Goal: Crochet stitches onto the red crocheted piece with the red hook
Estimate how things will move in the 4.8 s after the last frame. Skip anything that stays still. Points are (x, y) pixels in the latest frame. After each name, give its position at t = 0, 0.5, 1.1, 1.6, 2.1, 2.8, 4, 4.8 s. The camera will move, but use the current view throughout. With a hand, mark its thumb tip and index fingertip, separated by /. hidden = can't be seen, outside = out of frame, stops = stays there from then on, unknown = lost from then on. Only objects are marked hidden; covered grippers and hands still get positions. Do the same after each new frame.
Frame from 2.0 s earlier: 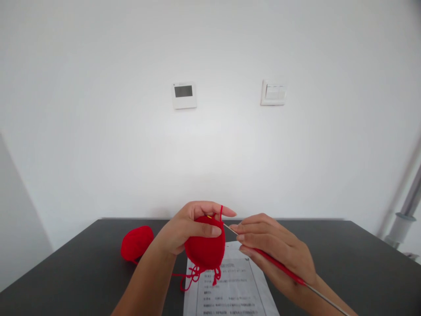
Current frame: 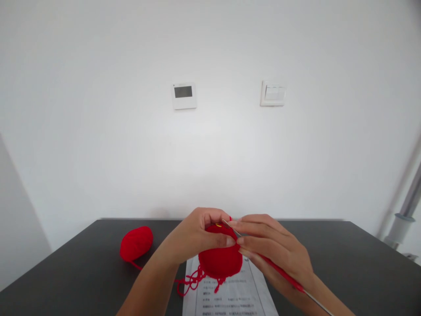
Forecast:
red crocheted piece: (220, 254) (226, 248) (224, 250) (221, 251) (226, 257) (228, 259) (226, 259) (230, 239)
red-handled crochet hook: (282, 272) (290, 252) (291, 244) (291, 238) (293, 240) (292, 241) (299, 243) (285, 266)
left hand: (236, 240)/(234, 234) (230, 227)/(232, 224) (225, 231)/(233, 226) (230, 232)/(233, 227) (231, 235)/(236, 221) (230, 238)/(236, 221) (226, 236)/(233, 230) (220, 224)/(232, 218)
right hand: (244, 245)/(235, 246) (251, 234)/(246, 239) (253, 238)/(251, 244) (258, 231)/(258, 235) (261, 231)/(258, 233) (261, 234)/(256, 236) (264, 242)/(261, 245) (251, 241)/(240, 243)

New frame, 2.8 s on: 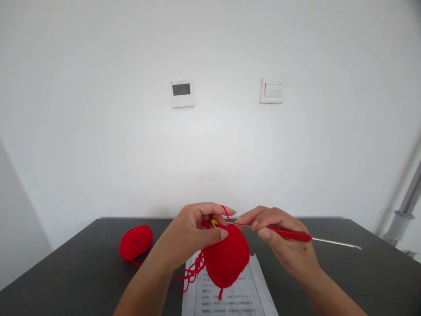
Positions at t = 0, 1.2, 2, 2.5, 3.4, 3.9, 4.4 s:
red crocheted piece: (226, 255) (224, 255) (228, 235) (233, 243) (231, 233) (223, 229) (223, 237)
red-handled crochet hook: (291, 235) (297, 237) (284, 260) (281, 261) (260, 256) (275, 240) (283, 234)
left hand: (228, 233)/(235, 217) (225, 232)/(232, 226) (219, 220)/(231, 215) (230, 227)/(236, 207) (229, 214)/(235, 198) (221, 214)/(232, 209) (224, 220)/(230, 218)
right hand: (259, 228)/(255, 231) (263, 236)/(259, 240) (250, 236)/(238, 238) (246, 234)/(239, 233) (240, 227)/(233, 226) (245, 225)/(238, 229) (247, 227)/(243, 232)

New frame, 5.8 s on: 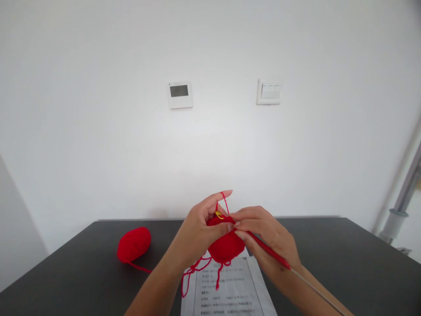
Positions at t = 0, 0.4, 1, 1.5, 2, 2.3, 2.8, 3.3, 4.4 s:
red crocheted piece: (226, 241) (228, 244) (212, 250) (207, 249) (201, 250) (199, 252) (198, 255) (211, 251) (220, 249)
red-handled crochet hook: (271, 253) (255, 261) (272, 266) (282, 272) (290, 261) (292, 261) (290, 254) (292, 248) (288, 240)
left hand: (236, 224)/(231, 192) (238, 225)/(236, 196) (226, 235)/(233, 204) (225, 232)/(230, 206) (220, 235)/(228, 215) (217, 239)/(226, 220) (216, 243)/(228, 224) (225, 238)/(220, 230) (223, 228)/(230, 212)
right hand: (240, 231)/(232, 232) (233, 230)/(230, 233) (239, 242)/(235, 243) (242, 246)/(234, 246) (247, 245)/(244, 245) (248, 252)/(243, 250) (254, 252)/(246, 249) (254, 240)/(251, 239) (250, 233)/(250, 236)

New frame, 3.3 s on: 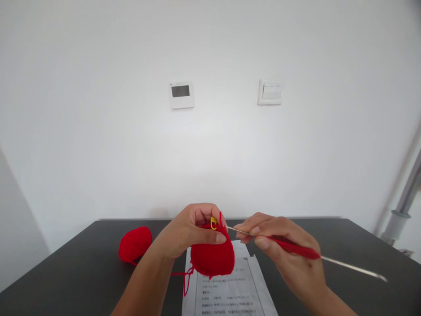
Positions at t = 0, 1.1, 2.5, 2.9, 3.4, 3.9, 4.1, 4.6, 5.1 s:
red crocheted piece: (212, 252) (222, 250) (223, 254) (223, 256) (224, 251) (227, 245) (227, 245) (231, 245) (233, 251)
red-handled crochet hook: (295, 249) (290, 241) (293, 243) (296, 245) (293, 252) (291, 267) (291, 271) (283, 273) (280, 281)
left hand: (227, 239)/(222, 231) (224, 229)/(232, 213) (221, 232)/(231, 213) (225, 233)/(232, 217) (221, 230)/(232, 211) (224, 225)/(232, 208) (225, 224)/(231, 205) (230, 225)/(234, 202) (241, 228)/(238, 203)
right hand: (256, 242)/(253, 241) (252, 234)/(252, 237) (254, 236)/(250, 238) (258, 242)/(253, 245) (253, 244)/(246, 249) (249, 246)/(241, 246) (248, 242)/(240, 245) (247, 241)/(239, 244) (241, 242)/(236, 227)

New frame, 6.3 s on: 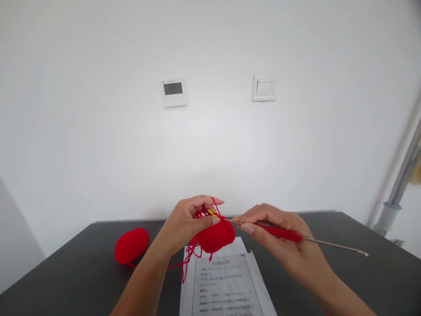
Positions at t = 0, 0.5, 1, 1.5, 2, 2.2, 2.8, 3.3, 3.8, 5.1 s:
red crocheted piece: (216, 235) (220, 251) (220, 239) (218, 224) (220, 246) (217, 241) (207, 240) (195, 247) (196, 252) (195, 258)
red-handled crochet hook: (281, 233) (277, 254) (280, 246) (262, 254) (269, 266) (268, 264) (270, 269) (282, 259) (287, 255) (286, 245)
left hand: (219, 217)/(223, 205) (224, 230)/(229, 213) (224, 224)/(229, 209) (222, 203)/(227, 207) (225, 205)/(224, 211) (226, 208)/(231, 206) (222, 224)/(227, 206) (214, 232)/(223, 219) (215, 242)/(222, 229) (213, 250)/(221, 238)
right hand: (243, 225)/(240, 229) (241, 238)/(229, 236) (242, 228)/(232, 233) (234, 229)/(226, 224) (239, 242)/(234, 242) (235, 240)/(230, 240) (235, 242)/(229, 241) (242, 245)/(233, 248) (248, 255)/(237, 260) (251, 253)/(242, 253)

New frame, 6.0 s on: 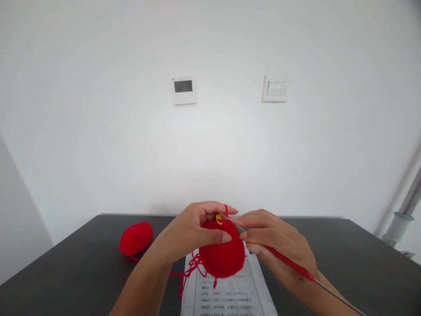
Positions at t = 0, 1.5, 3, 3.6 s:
red crocheted piece: (222, 250) (230, 243) (233, 223) (233, 239)
red-handled crochet hook: (289, 262) (286, 263) (278, 274) (276, 270)
left hand: (232, 237)/(238, 215) (224, 224)/(236, 225) (224, 220)/(236, 225) (231, 222)/(243, 227)
right hand: (251, 243)/(239, 243) (248, 241)/(239, 243) (240, 239)/(231, 235) (241, 233)/(237, 226)

